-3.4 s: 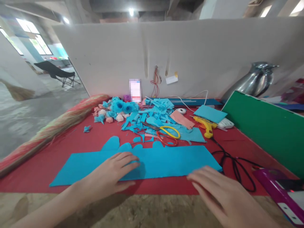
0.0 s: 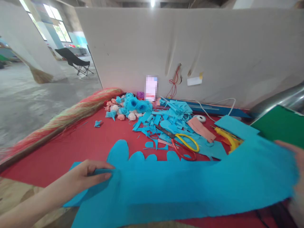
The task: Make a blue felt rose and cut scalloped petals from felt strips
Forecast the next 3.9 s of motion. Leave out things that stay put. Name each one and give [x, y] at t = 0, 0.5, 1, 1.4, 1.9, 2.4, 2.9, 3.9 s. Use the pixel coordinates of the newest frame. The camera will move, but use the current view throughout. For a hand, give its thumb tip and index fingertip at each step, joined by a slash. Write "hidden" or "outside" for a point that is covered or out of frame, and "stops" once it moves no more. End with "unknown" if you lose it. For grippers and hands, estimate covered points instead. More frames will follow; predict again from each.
long blue felt strip: [183, 189] [176, 172] [155, 169] [146, 165] [150, 165] [166, 201] [164, 192] [163, 168]
left hand: [110, 172]/[112, 167] [137, 157]/[139, 157] [122, 153]/[125, 154] [127, 156]/[132, 149] [123, 158]/[129, 142] [125, 192]/[131, 186] [130, 187]/[129, 173] [131, 163]/[129, 163]

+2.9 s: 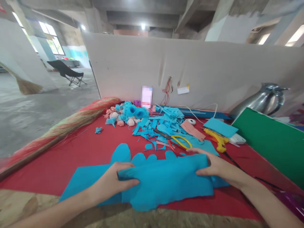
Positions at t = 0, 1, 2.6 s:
long blue felt strip: [166, 182] [164, 162] [157, 150]
left hand: [136, 181]/[134, 170] [136, 160]/[133, 162] [129, 146]/[126, 155]
right hand: [195, 168]/[187, 149] [195, 154]/[195, 138] [173, 136]/[174, 130]

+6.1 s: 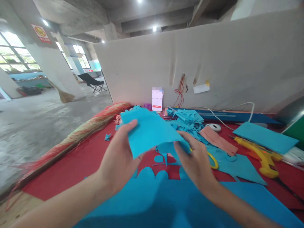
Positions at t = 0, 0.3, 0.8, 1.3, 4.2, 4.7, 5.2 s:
long blue felt strip: [153, 131] [170, 157] [175, 179] [180, 140] [175, 138] [170, 139] [163, 183]
right hand: [174, 141]/[170, 132] [194, 159]/[183, 149] [197, 182]/[187, 172] [215, 140]/[219, 131] [217, 126]/[213, 114] unknown

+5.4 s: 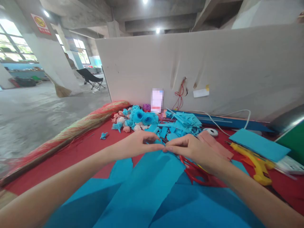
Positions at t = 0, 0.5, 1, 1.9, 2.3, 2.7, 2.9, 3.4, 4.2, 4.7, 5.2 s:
long blue felt strip: [145, 187] [137, 183] [140, 182] [144, 184] [146, 185] [146, 180] [146, 182] [146, 181] [141, 186] [141, 187] [157, 177]
left hand: [163, 146]/[160, 146] [156, 137]/[152, 140] [164, 138]/[161, 141] [167, 141]/[165, 145] [164, 142]/[162, 148] [154, 129]/[149, 137] [158, 139]/[154, 145] [148, 134]/[143, 142] [158, 143]/[156, 152] [158, 143]/[157, 149] [143, 135]/[141, 143]
right hand: [164, 149]/[162, 155] [176, 153]/[179, 160] [163, 145]/[162, 154] [170, 143]/[168, 152] [171, 144]/[170, 153] [174, 143]/[172, 153] [172, 144]/[171, 153] [173, 147]/[171, 154] [173, 147]/[177, 157] [167, 141]/[162, 143] [179, 137]/[175, 140]

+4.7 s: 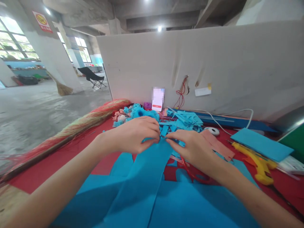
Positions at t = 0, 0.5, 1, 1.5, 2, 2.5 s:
long blue felt strip: [142, 184] [158, 174] [160, 169] [172, 160] [179, 166] [174, 155]
left hand: [159, 141]/[158, 147] [144, 133]/[141, 140] [162, 165]/[167, 157] [166, 147]/[171, 144] [163, 148]/[166, 149] [149, 124]/[166, 131]
right hand: [168, 139]/[163, 141] [181, 135]/[176, 138] [185, 123]/[179, 121] [180, 146]/[174, 141] unknown

